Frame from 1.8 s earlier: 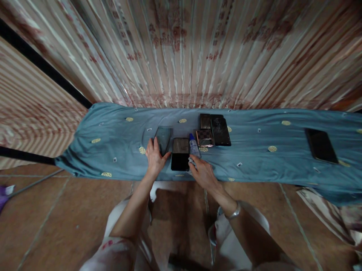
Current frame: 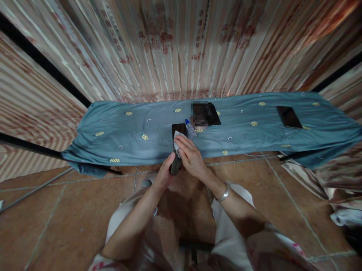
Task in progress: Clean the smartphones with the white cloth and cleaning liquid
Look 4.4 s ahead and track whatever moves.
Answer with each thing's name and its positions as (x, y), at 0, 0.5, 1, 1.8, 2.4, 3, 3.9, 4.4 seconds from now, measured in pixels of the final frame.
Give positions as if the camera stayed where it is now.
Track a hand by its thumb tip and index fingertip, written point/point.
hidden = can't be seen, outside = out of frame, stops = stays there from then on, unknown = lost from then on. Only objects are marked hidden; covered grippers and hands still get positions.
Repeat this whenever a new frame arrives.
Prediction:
dark green phone case: hidden (179, 160) (174, 153) (167, 147) (177, 151) (187, 154) (177, 147) (174, 148)
white cleaning cloth: (178, 140) (183, 141) (186, 141) (176, 147) (179, 144) (191, 137) (184, 144) (179, 148)
right hand: (181, 149)/(172, 139) (186, 142)/(179, 135) (189, 140)/(182, 133) (178, 157)/(168, 150) (182, 155)/(172, 148) (195, 142)/(188, 133) (187, 148)/(181, 139) (183, 154)/(175, 149)

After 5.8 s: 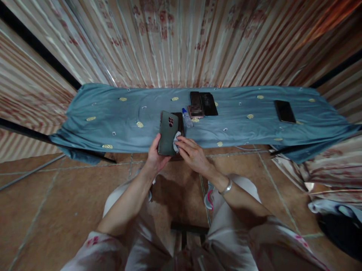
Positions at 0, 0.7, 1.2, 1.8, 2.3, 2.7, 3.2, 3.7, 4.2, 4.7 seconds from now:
dark green phone case: (167, 134) (176, 144) (177, 149) (178, 145) (177, 140) (175, 140) (163, 149) (146, 138) (169, 144) (172, 145)
white cleaning cloth: (176, 142) (178, 138) (179, 135) (190, 129) (189, 138) (186, 141) (173, 153) (161, 166) (181, 145) (188, 138)
left hand: (160, 134)/(173, 134) (172, 143)/(181, 140) (176, 144)/(179, 138) (175, 145)/(179, 137) (172, 140)/(173, 132) (168, 139)/(171, 132) (160, 146)/(154, 132) (155, 141)/(128, 126) (182, 160)/(157, 126) (162, 144)/(184, 147)
right hand: (180, 148)/(172, 144) (181, 145)/(172, 138) (182, 145)/(172, 138) (194, 133)/(187, 125) (186, 134)/(184, 130) (181, 139)/(180, 137) (166, 153)/(168, 153) (160, 165)/(161, 166) (174, 142)/(175, 142) (182, 135)/(183, 138)

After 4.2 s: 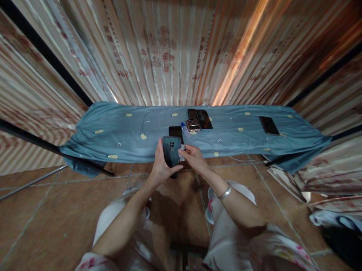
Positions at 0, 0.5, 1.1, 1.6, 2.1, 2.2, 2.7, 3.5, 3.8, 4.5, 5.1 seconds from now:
dark green phone case: (172, 152) (174, 153) (175, 157) (168, 152) (160, 146) (163, 148) (176, 156) (167, 145) (162, 144) (143, 142) (141, 143)
white cleaning cloth: (182, 153) (189, 146) (179, 139) (162, 156) (167, 155) (169, 154) (181, 140) (163, 152) (160, 158) (168, 156) (154, 135)
left hand: (183, 166)/(162, 137) (165, 153)/(185, 156) (167, 154)/(182, 154) unknown
right hand: (176, 150)/(177, 151) (184, 144)/(184, 147) (179, 148)/(174, 139) (165, 168)/(157, 161) (172, 165)/(163, 160) (174, 162)/(165, 157) (184, 146)/(176, 140) (168, 160)/(157, 153) (166, 165)/(156, 164) (170, 152)/(169, 151) (162, 138)/(168, 128)

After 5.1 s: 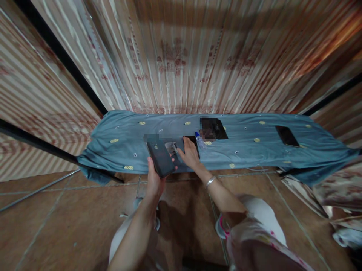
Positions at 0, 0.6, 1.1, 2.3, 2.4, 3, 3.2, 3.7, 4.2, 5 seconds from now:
dark green phone case: (160, 156) (165, 157) (170, 153) (184, 160) (183, 160) (179, 155) (180, 155) (182, 154) hidden hidden
black smartphone: (191, 145) (189, 146) hidden (194, 153) (193, 153) (188, 154) stops
left hand: (149, 157)/(165, 153) (155, 156)/(170, 154) (161, 153)/(175, 151) (179, 154)/(189, 152) (179, 153)/(189, 151) (177, 153)/(191, 152) (177, 155)/(191, 152) (181, 154)/(194, 152) (177, 153)/(191, 154) (175, 153)/(192, 155)
right hand: (178, 149)/(183, 138) (182, 157)/(194, 144) unknown

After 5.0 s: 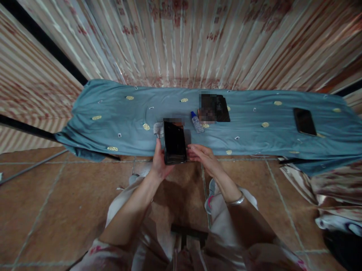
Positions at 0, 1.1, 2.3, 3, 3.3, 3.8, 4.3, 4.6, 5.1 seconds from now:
black smartphone: (175, 140) (184, 142) (189, 140) (191, 147) (195, 148) (194, 148) (192, 137) (193, 135) (201, 122)
left hand: (160, 137)/(181, 140) (174, 142)/(181, 148) (182, 154)/(183, 158) (183, 144)/(186, 142) (187, 144)/(191, 143) (189, 143)/(191, 141) (187, 135)/(186, 132) (191, 133)/(189, 130) (191, 133)/(191, 131)
right hand: (190, 147)/(187, 147) (192, 153)/(191, 153) (194, 153)/(193, 150) (205, 144)/(200, 145) (207, 143)/(204, 145) (205, 141)/(200, 144) (188, 151)/(202, 132) (189, 148)/(203, 129) (197, 131)/(211, 120)

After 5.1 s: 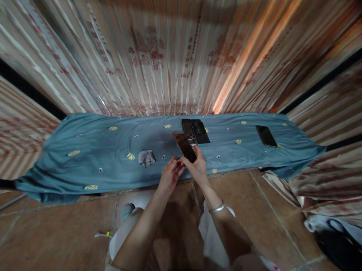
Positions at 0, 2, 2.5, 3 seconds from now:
black smartphone: (186, 148) (266, 136) (261, 142) (255, 148)
black smartphone: (266, 135) hidden hidden (257, 150)
left hand: (177, 160)/(177, 157) (183, 167)/(184, 164) (188, 171)/(188, 169) (186, 175)/(187, 171)
right hand: (183, 157)/(194, 144) (256, 140)/(285, 145) unknown

